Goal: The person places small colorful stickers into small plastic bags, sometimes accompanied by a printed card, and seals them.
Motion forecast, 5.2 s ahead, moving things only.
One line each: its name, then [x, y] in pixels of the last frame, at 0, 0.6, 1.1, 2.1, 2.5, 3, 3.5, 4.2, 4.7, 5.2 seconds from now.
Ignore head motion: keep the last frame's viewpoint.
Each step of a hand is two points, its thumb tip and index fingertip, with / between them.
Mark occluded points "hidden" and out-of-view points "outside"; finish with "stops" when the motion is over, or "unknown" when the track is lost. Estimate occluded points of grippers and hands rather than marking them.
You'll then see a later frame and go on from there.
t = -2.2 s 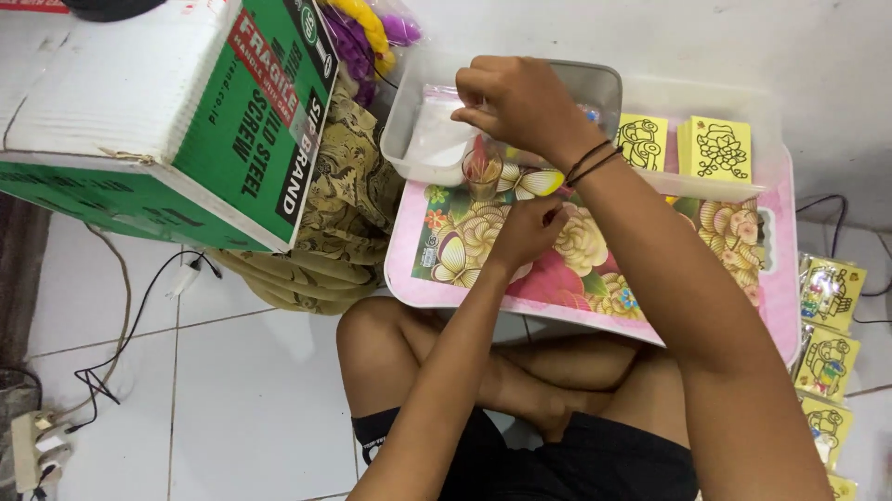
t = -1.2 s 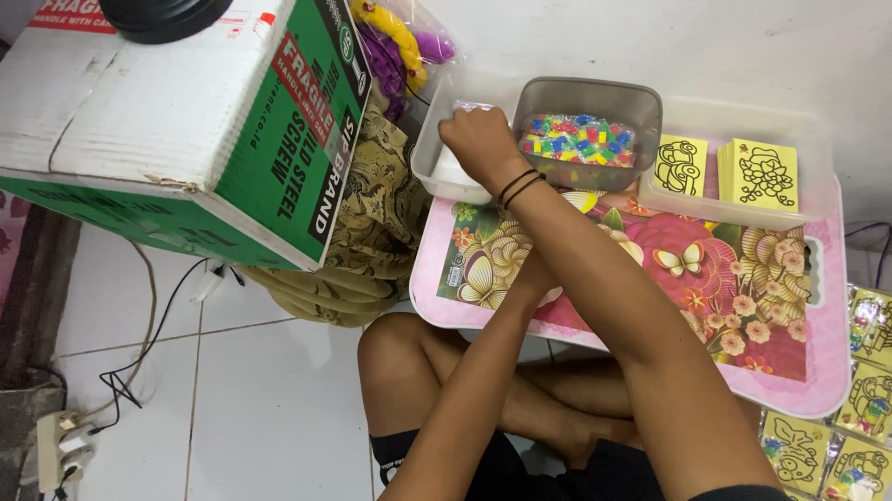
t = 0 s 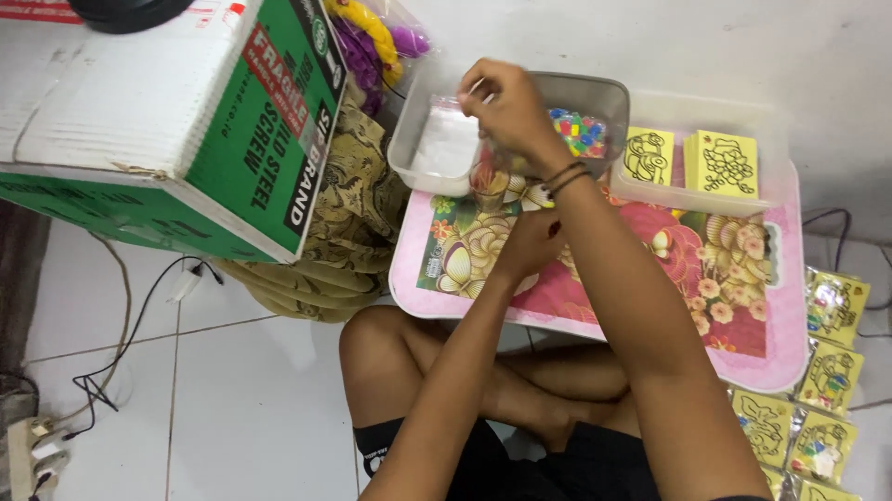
clear plastic bag: [485, 128] [607, 215] [589, 244] [579, 244] [587, 244] [590, 231] [589, 232] [587, 239] [585, 245] [586, 250]
left hand: [569, 231]/[562, 233] [551, 202]/[560, 237] [563, 216]/[556, 230] [566, 232]/[546, 238] [571, 241]/[586, 231] [562, 226]/[570, 214] [558, 227]/[567, 214] [562, 230]/[567, 224] [563, 223]/[561, 230] [567, 226]/[559, 231]
right hand: [463, 102]/[465, 97] [641, 214]/[654, 213] [614, 231]/[617, 193] [589, 241]/[594, 229] [584, 251]/[579, 221] [604, 228]/[607, 209] [610, 220]/[620, 211] [607, 222]/[604, 216] [602, 226]/[597, 223] [610, 223]/[633, 198]

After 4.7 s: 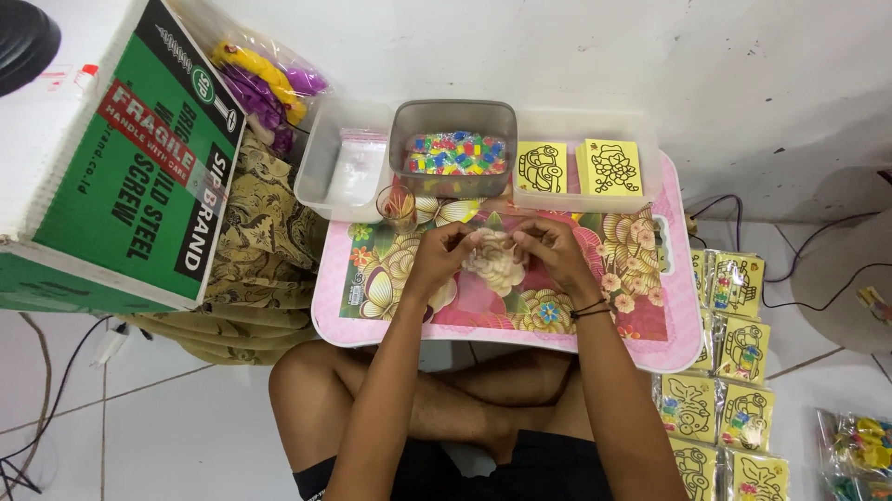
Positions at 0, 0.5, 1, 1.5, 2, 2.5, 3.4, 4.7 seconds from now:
yellow card with flower drawing: [613, 167] [613, 167] [613, 167] [613, 167] [613, 167] [613, 167] [615, 167] [557, 236]
left hand: [479, 237]/[478, 244] [483, 240]/[477, 246] [484, 238]/[481, 249] [483, 241]/[477, 259] [485, 246]/[487, 247] [488, 247]/[481, 243] [487, 245]/[480, 245] [482, 258]/[477, 258]
right hand: [514, 236]/[511, 233] [521, 233]/[538, 207] [518, 239]/[522, 212] [517, 246]/[510, 240] [521, 237]/[525, 253] [590, 192]/[587, 192] [602, 184]/[612, 174] [579, 225]/[574, 207]

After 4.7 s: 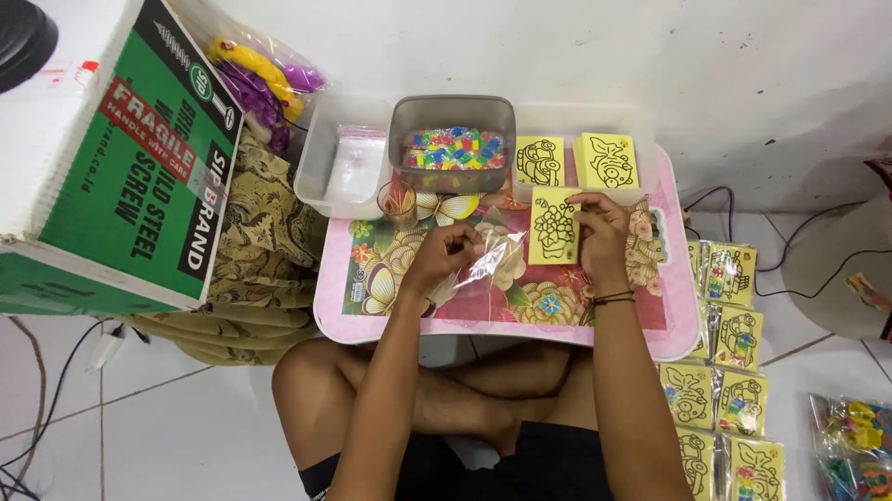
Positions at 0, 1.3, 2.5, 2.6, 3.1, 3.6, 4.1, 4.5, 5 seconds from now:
clear plastic bag: [484, 262] [491, 260] [503, 247] [502, 248] [511, 242] [506, 249] [506, 242] [506, 244] [506, 249]
yellow card with flower drawing: [555, 227] [539, 217] [503, 247] [500, 248] [510, 244] [504, 254] [503, 245] [503, 250] [507, 259]
right hand: [576, 216]/[571, 198] [565, 208]/[575, 192] [535, 226]/[530, 219] [522, 236]/[524, 216] [532, 229]/[534, 215] [529, 233]/[528, 221] [541, 215]/[546, 186] [538, 222]/[537, 222] [531, 229]/[531, 227]

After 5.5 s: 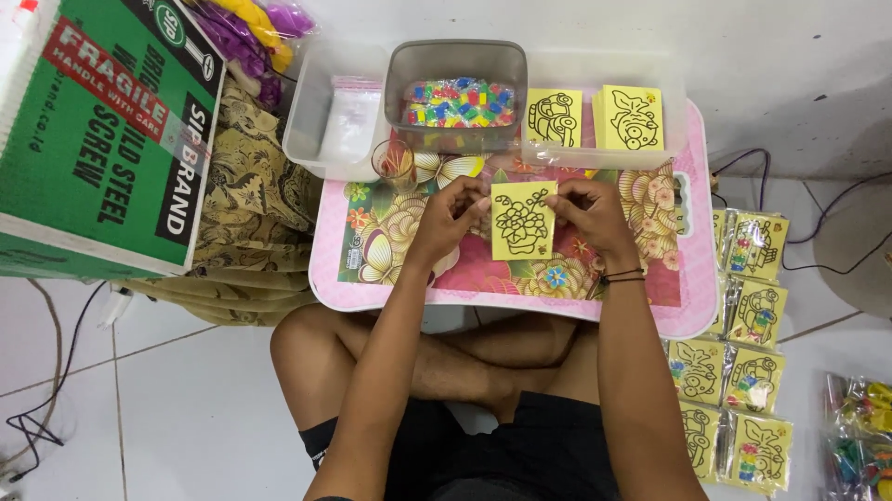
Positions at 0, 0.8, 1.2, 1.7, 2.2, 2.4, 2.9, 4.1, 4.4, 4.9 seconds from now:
clear plastic bag: [523, 213] [531, 211] [532, 214] [532, 215] [533, 215] [534, 215] [536, 221] [535, 226] stops
yellow card with flower drawing: [523, 220] [533, 218] [534, 221] [534, 222] [535, 222] [536, 223] [539, 228] [539, 236] stops
thin wooden stick: hidden hidden hidden hidden [408, 155] [397, 128] [521, 157] [499, 153] [522, 170] [529, 185]
left hand: [488, 201]/[489, 194] [395, 161]/[405, 164] [405, 168]/[408, 170] [408, 166]/[406, 167] [404, 151]/[405, 154] [388, 118]/[391, 118] [502, 152]/[505, 148] [473, 143]/[477, 145] [501, 158]/[504, 155] [513, 181]/[519, 172]

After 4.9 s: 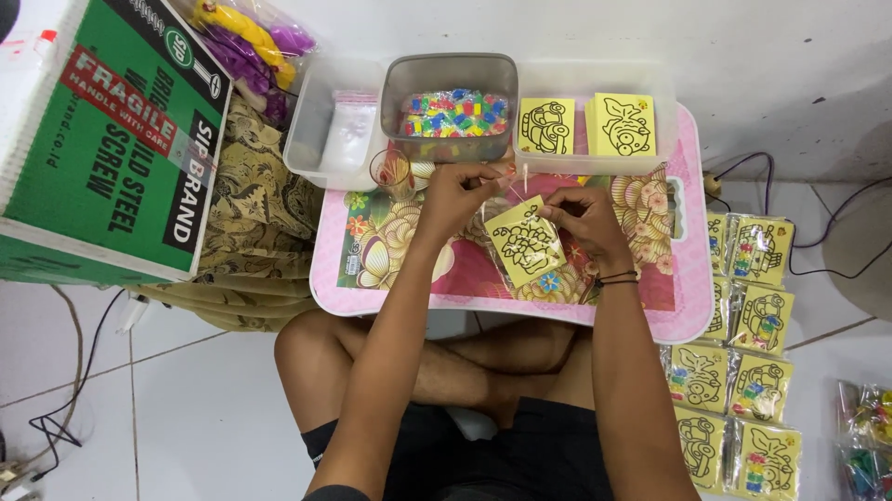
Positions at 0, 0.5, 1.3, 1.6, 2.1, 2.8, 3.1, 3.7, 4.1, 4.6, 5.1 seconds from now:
small packet of colorful pieces: hidden hidden hidden hidden hidden hidden [456, 123] [466, 131] [493, 136] [485, 149] [509, 172]
left hand: [495, 187]/[501, 178] [505, 194]/[511, 182] [524, 195]/[528, 185] [521, 207]/[532, 196] [472, 123]/[477, 118] [461, 115]/[440, 129] [459, 117]/[443, 133] [464, 140]/[453, 141] [483, 120]/[471, 125] [478, 136]/[469, 144] [488, 156]/[487, 161]
right hand: [539, 208]/[546, 219] [539, 211]/[546, 216] [542, 200]/[549, 211] [540, 201]/[548, 213] [551, 190]/[557, 202] [549, 192]/[557, 204] [549, 192]/[555, 202] [551, 193]/[555, 204] stops

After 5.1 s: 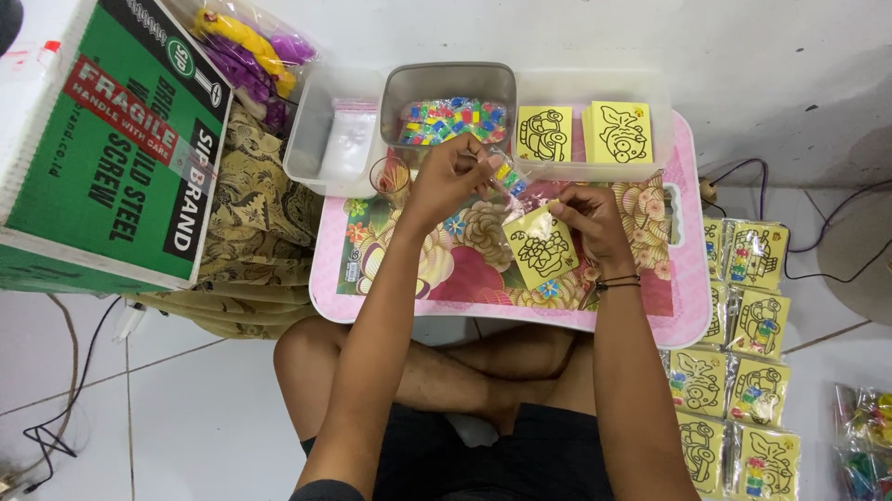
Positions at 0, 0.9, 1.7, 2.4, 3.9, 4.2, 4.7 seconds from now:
clear plastic bag: [537, 238] [539, 236] [539, 234] [521, 243] [508, 237] stops
yellow card with flower drawing: [541, 245] [543, 245] [542, 243] [522, 246] [509, 240] [511, 237] [513, 232]
small packet of colorful pieces: [509, 178] [516, 206] [536, 260] [514, 263] [496, 255] [500, 253] [503, 250]
left hand: [489, 163]/[487, 167] [500, 191]/[509, 201] [512, 178]/[515, 159] [484, 220]/[465, 180] stops
right hand: [549, 206]/[558, 213] [550, 206]/[555, 213] [552, 205]/[559, 215] [544, 212]/[553, 190] [531, 212]/[548, 189] [537, 212]/[548, 174] [534, 218]/[533, 200]

